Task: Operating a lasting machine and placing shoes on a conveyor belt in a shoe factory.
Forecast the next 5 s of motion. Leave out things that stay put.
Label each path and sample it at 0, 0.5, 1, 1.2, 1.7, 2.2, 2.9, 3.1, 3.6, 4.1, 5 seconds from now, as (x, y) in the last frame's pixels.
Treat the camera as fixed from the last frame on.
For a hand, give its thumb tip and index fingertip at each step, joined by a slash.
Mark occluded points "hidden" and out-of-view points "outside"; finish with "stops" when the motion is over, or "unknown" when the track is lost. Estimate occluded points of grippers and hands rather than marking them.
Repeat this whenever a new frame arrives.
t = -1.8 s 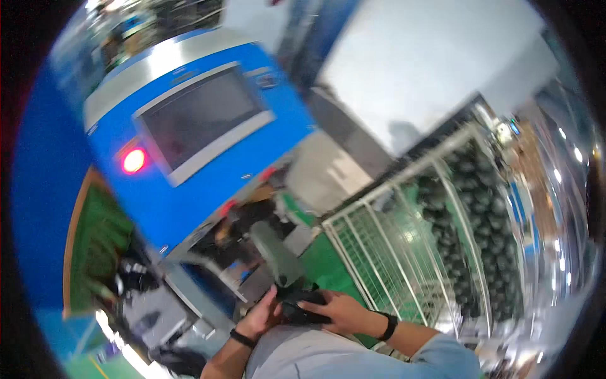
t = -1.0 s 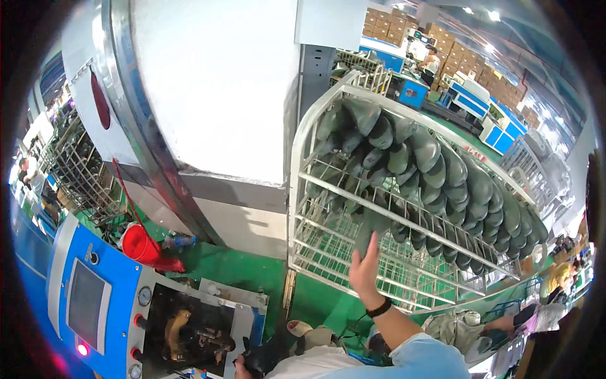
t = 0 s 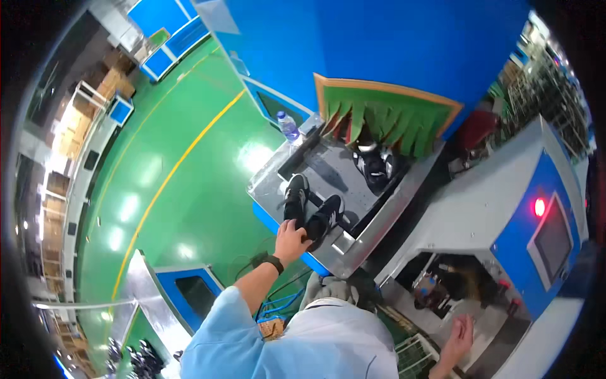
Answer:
black and white sneaker: (324, 219) (292, 235) (145, 339) hidden hidden hidden hidden hidden hidden hidden hidden
black and white sneaker: (296, 199) (270, 229) (139, 351) hidden hidden hidden hidden hidden hidden hidden hidden
black and white sneaker: hidden hidden hidden hidden hidden (340, 132) (345, 139) (365, 169) (366, 172) (361, 296) (356, 378)
black and white sneaker: (375, 172) (375, 172) (375, 172) (375, 172) (375, 172) (375, 172) (375, 172) (375, 172) (367, 191) (401, 306) outside
left hand: (309, 242)/(303, 236) (286, 262)/(279, 258) (154, 343)/(150, 348) (197, 298)/(192, 297) (362, 153)/(356, 144) (355, 137)/(348, 134) (345, 160)/(345, 151) (362, 181)/(364, 176) (364, 193)/(366, 193) (371, 287)/(378, 271) (376, 346)/(373, 346)
right hand: (462, 325)/(467, 318) (502, 249)/(520, 233) (493, 237)/(521, 227) (497, 225)/(522, 214) (489, 252)/(517, 242) (489, 252)/(517, 248) (489, 244)/(515, 238) (490, 246)/(516, 240) (487, 246)/(513, 239) (403, 284)/(400, 275) (394, 343)/(388, 338)

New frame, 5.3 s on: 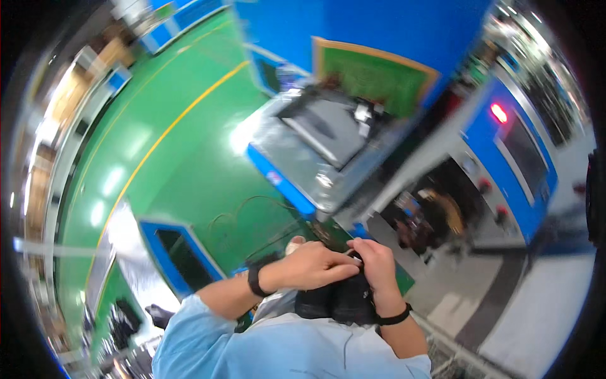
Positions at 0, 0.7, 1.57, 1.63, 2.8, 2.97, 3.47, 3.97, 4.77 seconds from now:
black and white sneaker: (316, 298) (162, 262) hidden hidden hidden hidden hidden hidden hidden
black and white sneaker: (353, 296) (161, 259) hidden hidden hidden hidden hidden hidden hidden
blue stool with cardboard seat: (260, 283) (260, 283) (260, 283) (260, 283) (260, 283) (260, 283) (252, 291) (259, 297) (305, 247)
left hand: (348, 270)/(346, 269) (172, 279)/(166, 275) (245, 186)/(247, 180) (265, 175)/(265, 169) (316, 252)/(311, 251) (280, 248)/(275, 250) (274, 299)/(273, 294) (276, 303)/(274, 304) (331, 183)/(328, 184)
right hand: (356, 240)/(348, 243) (312, 202)/(311, 207) (362, 302)/(366, 300) (362, 319)/(360, 321) (342, 335)/(339, 338) (348, 331)/(346, 332) (397, 343)/(388, 345) (422, 339)/(421, 337) (368, 312)/(369, 311)

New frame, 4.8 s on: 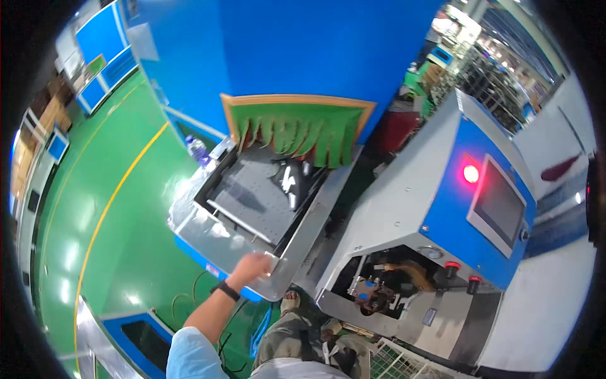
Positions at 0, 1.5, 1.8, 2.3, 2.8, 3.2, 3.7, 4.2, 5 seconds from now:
black and white sneaker: (293, 182) (342, 342) (349, 334) (317, 342) (336, 361) (408, 322) (412, 300) (415, 296) (325, 354)
green shoe last: hidden (335, 331) (348, 317) (340, 329) (333, 340) (396, 307) (400, 286) (398, 289) (383, 317)
left hand: (269, 264)/(266, 265) (328, 347)/(334, 331) (335, 326)/(330, 319) (298, 344)/(296, 339) (317, 368)/(310, 364) (323, 339)/(318, 335) (323, 344)/(320, 339) (330, 350)/(329, 344) (331, 354)/(322, 347)
right hand: (347, 368)/(348, 365) (332, 369)/(358, 347) (341, 354)/(374, 336) (307, 356)/(340, 335) (346, 360)/(356, 343) (405, 329)/(431, 303) (402, 296)/(429, 272) (392, 313)/(412, 304) (380, 331)/(387, 310)

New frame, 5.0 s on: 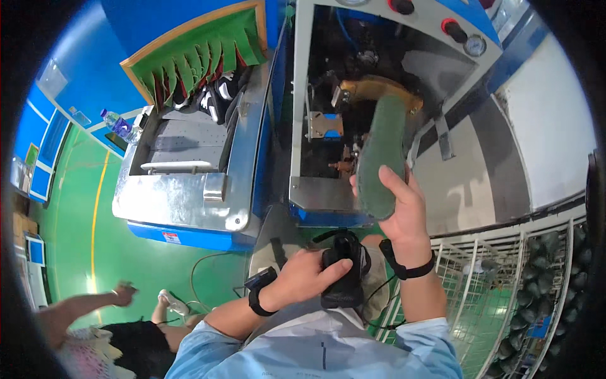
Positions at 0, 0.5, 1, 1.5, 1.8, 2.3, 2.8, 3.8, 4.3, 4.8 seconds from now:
black and white sneaker: (343, 271) (354, 287) (371, 284) (239, 249) (145, 202) (140, 193) hidden hidden hidden (143, 192)
green shoe last: (382, 157) (488, 282) (520, 345) hidden hidden hidden hidden hidden hidden hidden
black and white sneaker: hidden hidden hidden hidden hidden hidden hidden hidden (304, 216) (361, 289)
left hand: (348, 263)/(335, 264) (354, 280)/(340, 280) (366, 286)/(342, 287) (175, 233)/(200, 232) (134, 221)/(138, 220) (132, 209)/(126, 212) (197, 61)/(212, 75) (312, 169)/(309, 138) (314, 271)/(301, 227) (334, 303)/(328, 285)
right hand: (390, 175)/(383, 151) (461, 306)/(484, 291) (529, 343)/(530, 346) (511, 302)/(514, 301) (415, 207)/(414, 193) (374, 91)/(358, 74) (345, 97)/(348, 96) (361, 127)/(370, 94) (320, 253)/(344, 189) (371, 274)/(353, 270)

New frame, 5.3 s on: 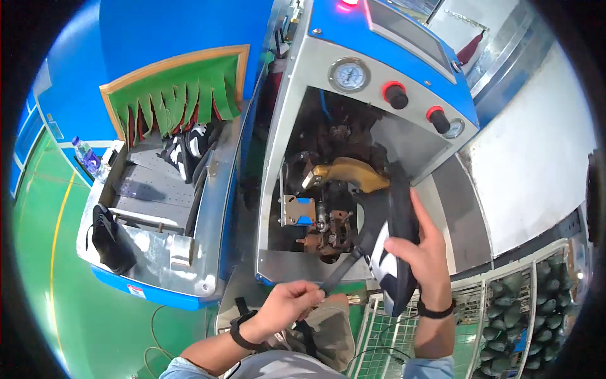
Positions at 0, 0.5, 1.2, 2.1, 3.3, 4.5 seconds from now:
black and white sneaker: (390, 242) (370, 218) (390, 253) (324, 351) (163, 266) hidden
green shoe last: (361, 216) (360, 213) (359, 208) (418, 304) hidden hidden
left hand: (324, 295)/(323, 302) (316, 261)/(319, 273) (344, 297)/(350, 298) (304, 334)/(298, 337) (128, 284)/(124, 262) unknown
right hand: (392, 242)/(411, 194) (363, 201)/(376, 168) (387, 260)/(417, 223) (410, 342)/(425, 315) outside (278, 304)/(274, 297)

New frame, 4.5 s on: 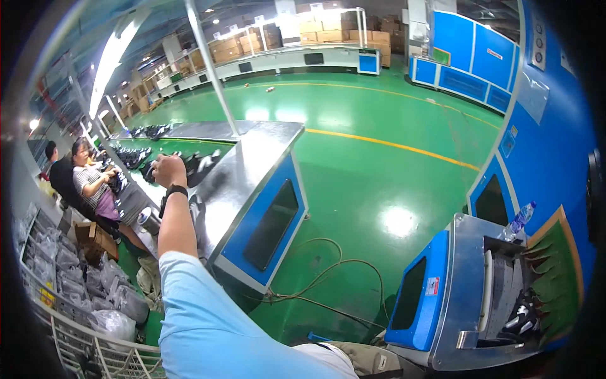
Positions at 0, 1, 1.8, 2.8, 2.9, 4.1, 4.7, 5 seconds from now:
black and white sneaker: (519, 322) (518, 307) outside hidden hidden hidden outside outside
left hand: (168, 159)/(162, 160) (507, 301)/(507, 290) outside outside outside outside outside outside

